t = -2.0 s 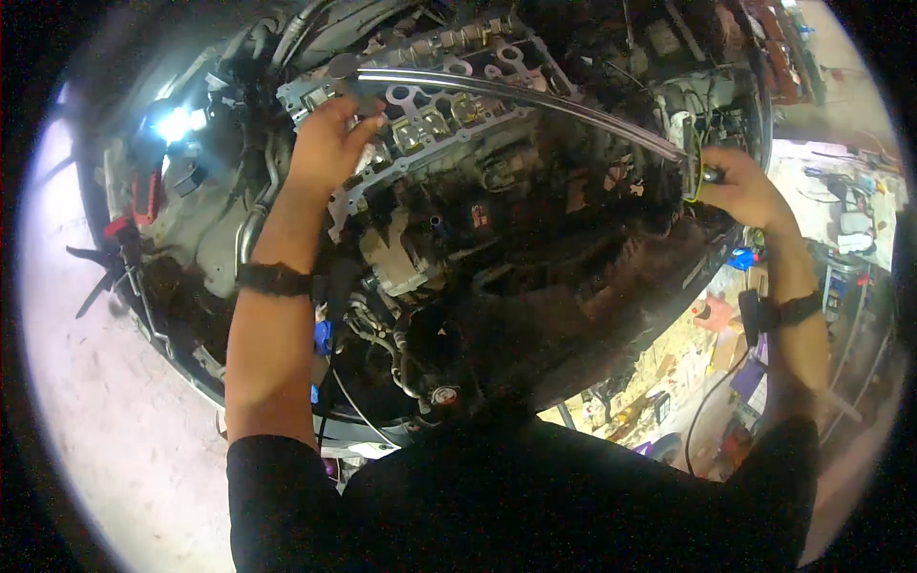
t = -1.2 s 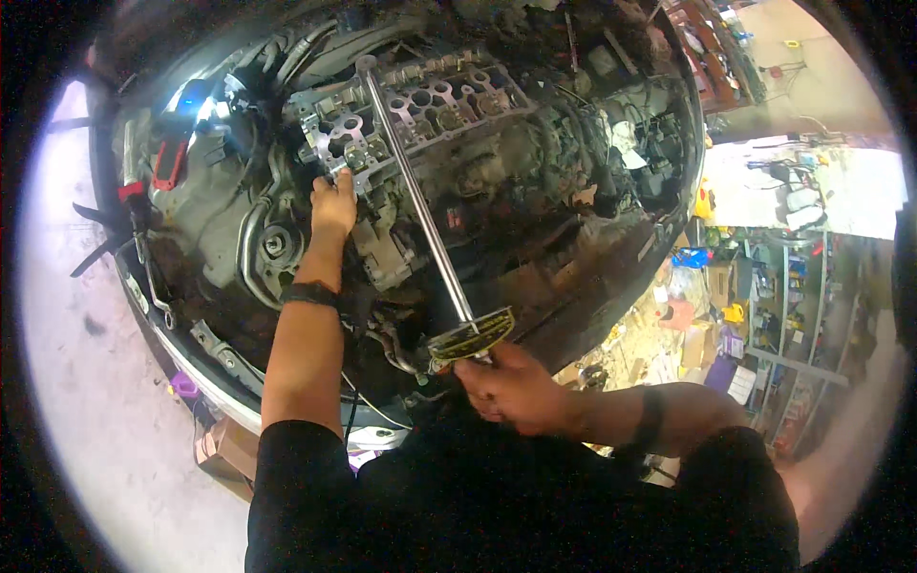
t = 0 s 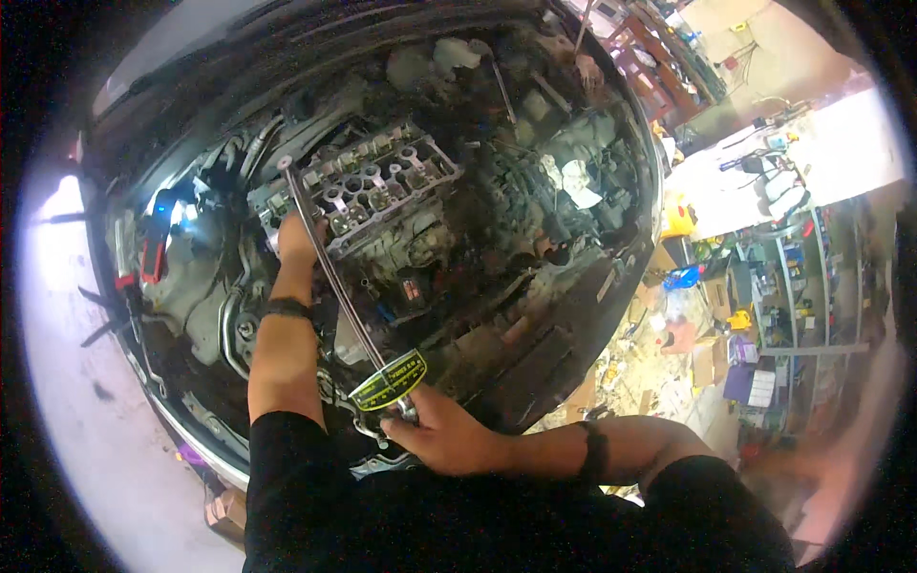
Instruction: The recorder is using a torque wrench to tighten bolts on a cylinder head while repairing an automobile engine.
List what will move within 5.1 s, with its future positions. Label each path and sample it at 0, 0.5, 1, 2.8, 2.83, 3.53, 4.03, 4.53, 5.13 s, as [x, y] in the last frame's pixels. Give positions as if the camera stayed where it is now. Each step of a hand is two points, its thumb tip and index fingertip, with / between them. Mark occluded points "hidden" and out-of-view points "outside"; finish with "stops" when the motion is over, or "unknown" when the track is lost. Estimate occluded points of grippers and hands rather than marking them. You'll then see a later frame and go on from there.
beam torque wrench with socket extension: [338, 289] [439, 192] [518, 85] [477, 86] [474, 85] [547, 90] [475, 176] [485, 168] [482, 159]
left hand: [324, 219]/[314, 214] [338, 161]/[323, 154] [413, 122]/[401, 116] [414, 126]/[399, 121] [415, 125]/[400, 120] [418, 118]/[408, 115] [412, 121]/[405, 118] [411, 132]/[408, 121] [404, 133]/[394, 127]
right hand: [386, 427]/[388, 397] [593, 263]/[578, 237] [615, 129]/[610, 112] [591, 99]/[587, 89] [589, 96]/[587, 87] [600, 110]/[599, 96] [546, 245]/[539, 225] [549, 240]/[539, 222] [559, 225]/[547, 208]

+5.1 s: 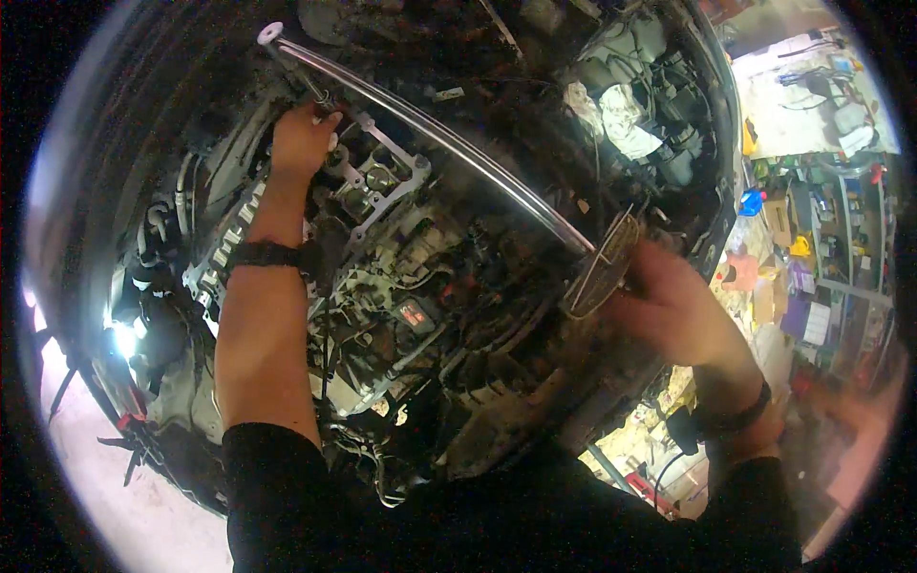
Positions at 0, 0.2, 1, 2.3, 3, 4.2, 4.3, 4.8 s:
beam torque wrench with socket extension: [456, 143] [469, 134] [479, 22] [659, 166] [655, 173] [646, 103] [620, 59] outside
left hand: [340, 117]/[326, 111] [344, 119]/[332, 111] [341, 98]/[331, 93] [339, 112]/[333, 107] [338, 102]/[332, 96] [334, 114]/[323, 99] [290, 87]/[276, 75] [305, 15]/[293, 29]
right hand: [606, 298]/[583, 249] [616, 290]/[593, 243] [658, 97]/[655, 89] [677, 335]/[670, 329] [678, 348]/[671, 334] [694, 263]/[706, 255] [687, 175]/[703, 162] [641, 8]/outside

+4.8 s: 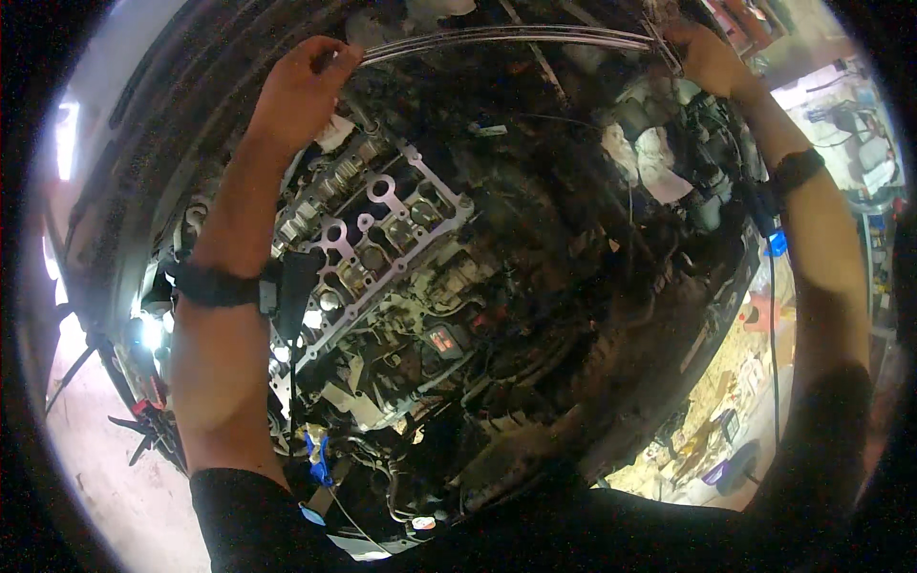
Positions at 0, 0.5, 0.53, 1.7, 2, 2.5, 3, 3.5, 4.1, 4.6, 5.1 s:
beam torque wrench with socket extension: [523, 33] [610, 24] [608, 23] [378, 34] [505, 23] [485, 191] [314, 298] [278, 252] [316, 325] [387, 384] [389, 362]
left hand: [361, 48]/[347, 57] [347, 33]/[325, 37] [347, 35]/[325, 40] [342, 41]/[329, 45] [350, 50]/[347, 49] [260, 180]/[250, 175] [261, 319]/[257, 326] [261, 312]/[259, 323] [266, 322]/[254, 336] [268, 335]/[256, 347] [268, 331]/[254, 344]
right hand: [680, 55]/[661, 30] [661, 39]/[666, 27] [661, 39]/[665, 28] outside [678, 43]/[675, 19] [630, 352]/[622, 334] [330, 433]/[336, 437] [236, 381]/[250, 401] [324, 474]/[334, 468] [501, 477]/[501, 449] [468, 444]/[479, 415]

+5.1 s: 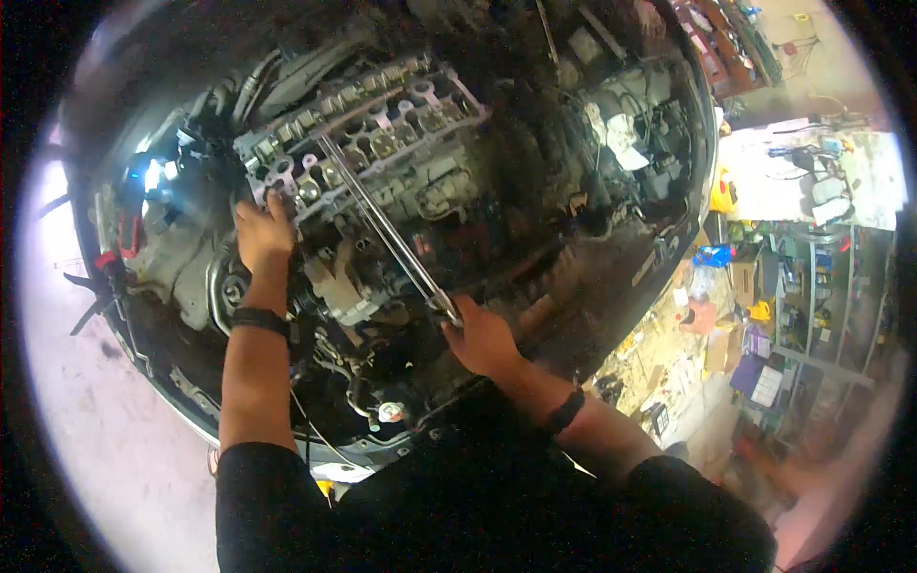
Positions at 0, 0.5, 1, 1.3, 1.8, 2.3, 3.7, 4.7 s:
beam torque wrench with socket extension: [387, 232] [391, 220] [384, 219] [384, 218] [384, 218] [384, 218] [427, 181] [558, 19]
right hand: [445, 326]/[458, 298] [449, 318]/[458, 301] [445, 320]/[450, 300] [478, 263]/[478, 249] [427, 68]/[432, 57] [454, 86]/[453, 79] [410, 192]/[435, 191] [543, 43]/[565, 43]

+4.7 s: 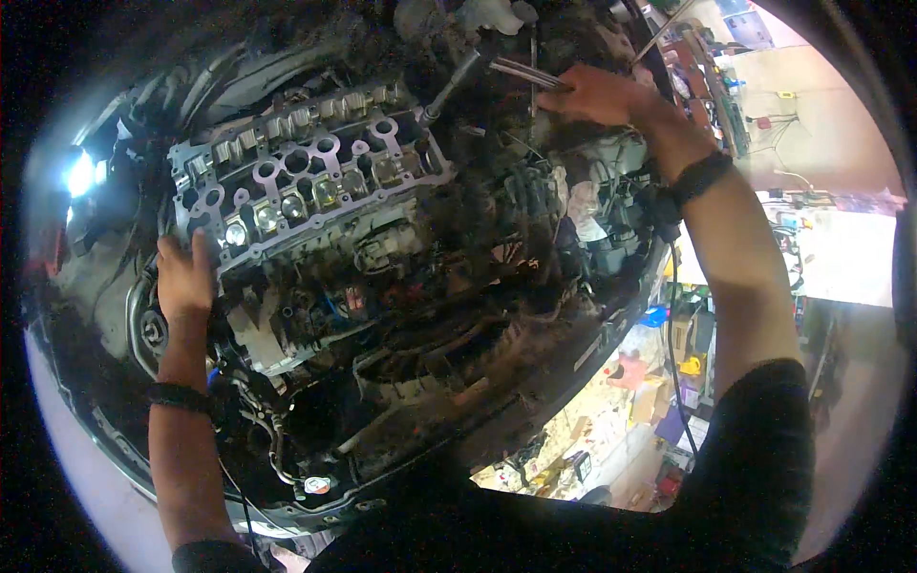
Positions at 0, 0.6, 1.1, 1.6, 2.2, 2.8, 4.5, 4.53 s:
beam torque wrench with socket extension: [562, 83] [550, 84] [529, 61] [548, 80] [550, 87] [571, 102] [514, 236] [508, 242]
right hand: [536, 106]/[557, 108] [528, 107]/[550, 101] [516, 86]/[539, 79] [532, 107]/[552, 96] [534, 111]/[552, 102] [592, 140]/[592, 104] [566, 411]/[556, 409] [560, 414]/[550, 413]

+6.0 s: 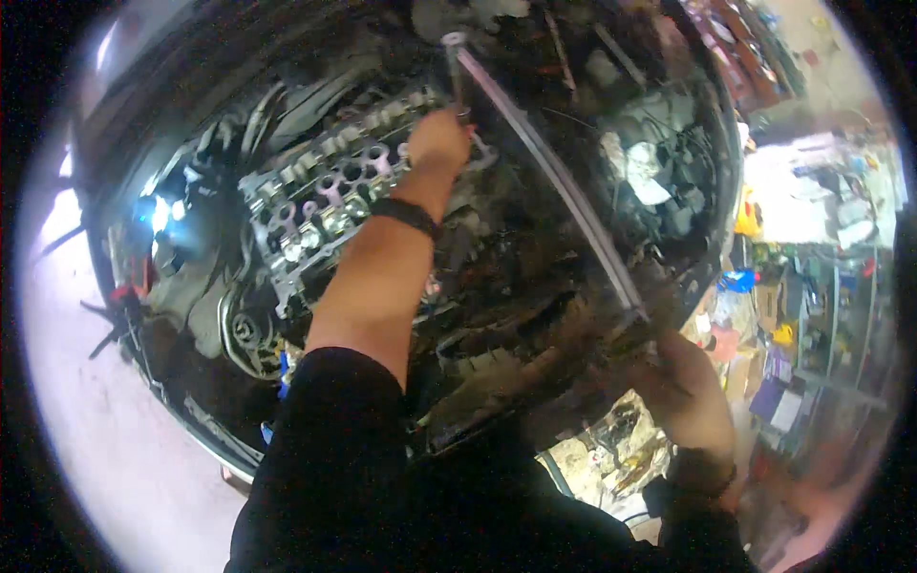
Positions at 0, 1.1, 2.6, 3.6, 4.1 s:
beam torque wrench with socket extension: [562, 183] [553, 209] [553, 219] [311, 103] [295, 119]
left hand: [464, 132]/[453, 122] [281, 241]/[275, 238] [275, 245]/[263, 243] [251, 214]/[241, 212] [245, 215]/[236, 216]
right hand: [633, 375]/[637, 356] [620, 462]/[625, 451] [605, 443]/[613, 429] [429, 42]/[439, 20] [405, 44]/[417, 30]

